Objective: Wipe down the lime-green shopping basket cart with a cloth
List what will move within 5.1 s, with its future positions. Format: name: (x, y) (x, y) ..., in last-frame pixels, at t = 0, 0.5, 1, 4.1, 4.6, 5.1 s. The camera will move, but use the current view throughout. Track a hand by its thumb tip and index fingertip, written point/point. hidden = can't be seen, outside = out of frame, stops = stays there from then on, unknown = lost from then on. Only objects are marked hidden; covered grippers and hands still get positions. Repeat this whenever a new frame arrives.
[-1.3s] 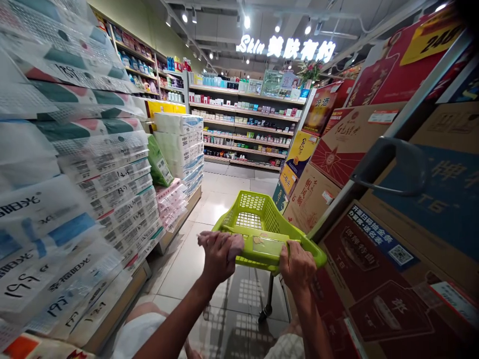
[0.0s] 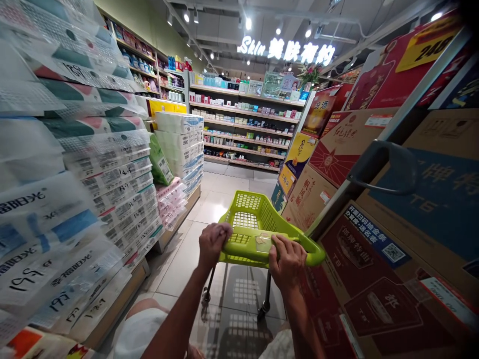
pale pink cloth: (222, 231) (210, 258) (215, 229) hidden hidden hidden
left hand: (223, 233)/(227, 234) (215, 258)/(211, 253) (218, 230)/(218, 229) unknown
right hand: (274, 246)/(271, 237) (260, 257)/(257, 242) (255, 258)/(253, 246) (272, 249)/(266, 251) (276, 251)/(271, 255) (266, 260)/(264, 265)

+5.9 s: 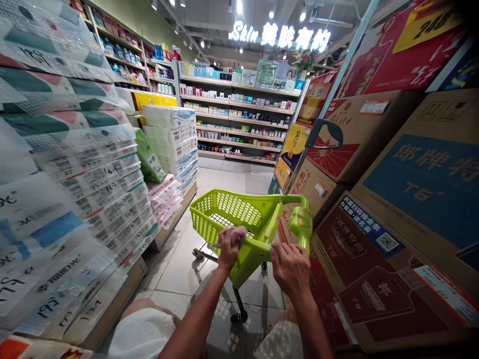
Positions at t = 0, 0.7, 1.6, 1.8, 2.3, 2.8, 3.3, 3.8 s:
pale pink cloth: (236, 235) (226, 237) (196, 229) (190, 224) (194, 233) (221, 241) (246, 249) (238, 255)
left hand: (237, 237)/(241, 232) (226, 242)/(230, 235) (199, 232)/(203, 225) (198, 230)/(200, 224) (191, 229)/(192, 228) (217, 246)/(217, 237) (243, 256)/(245, 246) (232, 254)/(233, 246)
right hand: (275, 250)/(274, 254) (263, 250)/(259, 247) (243, 248)/(241, 247) (243, 246)/(241, 249) (243, 249)/(241, 245) (270, 243)/(268, 239) (279, 245)/(275, 243) (278, 246)/(274, 242)

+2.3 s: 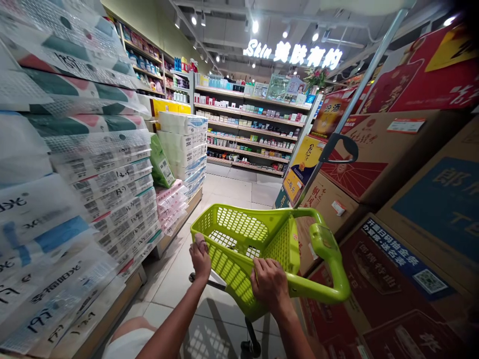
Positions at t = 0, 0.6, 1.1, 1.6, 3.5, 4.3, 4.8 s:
pale pink cloth: (200, 243) (228, 254) (256, 267) (246, 272) hidden hidden (211, 233)
left hand: (197, 239)/(198, 237) (224, 259)/(224, 250) (252, 275)/(255, 263) (240, 270)/(241, 261) unknown
right hand: (254, 268)/(252, 263) (287, 264)/(284, 260) (297, 268)/(291, 264) (296, 269)/(290, 264) (279, 261)/(271, 252) (281, 263)/(273, 254) (292, 266)/(284, 256)

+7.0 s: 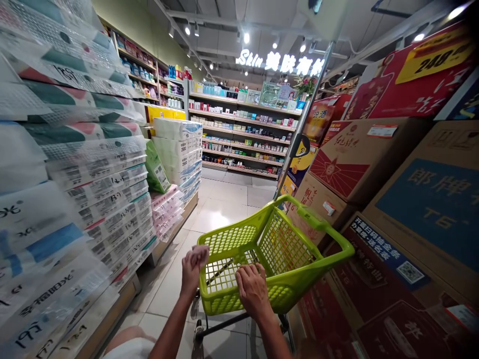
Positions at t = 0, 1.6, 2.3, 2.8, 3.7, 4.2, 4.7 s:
lime-green shopping basket cart: (260, 261) (260, 260) (249, 263) (244, 253) (245, 249) stops
pale pink cloth: hidden hidden (192, 294) (194, 284) (222, 277) (236, 273) (226, 250)
right hand: (240, 272)/(236, 277) (244, 276)/(241, 284) (256, 285)/(252, 295) (231, 304)/(230, 314) (243, 300)/(239, 308) (259, 302)/(249, 307) (267, 294)/(256, 295)

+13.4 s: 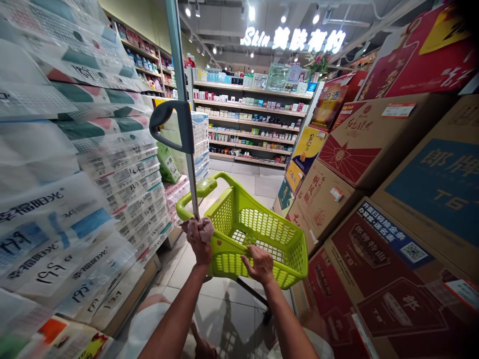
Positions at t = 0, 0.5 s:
pale pink cloth: (201, 229) (192, 249)
left hand: (203, 233)/(195, 222) (197, 248)/(195, 245)

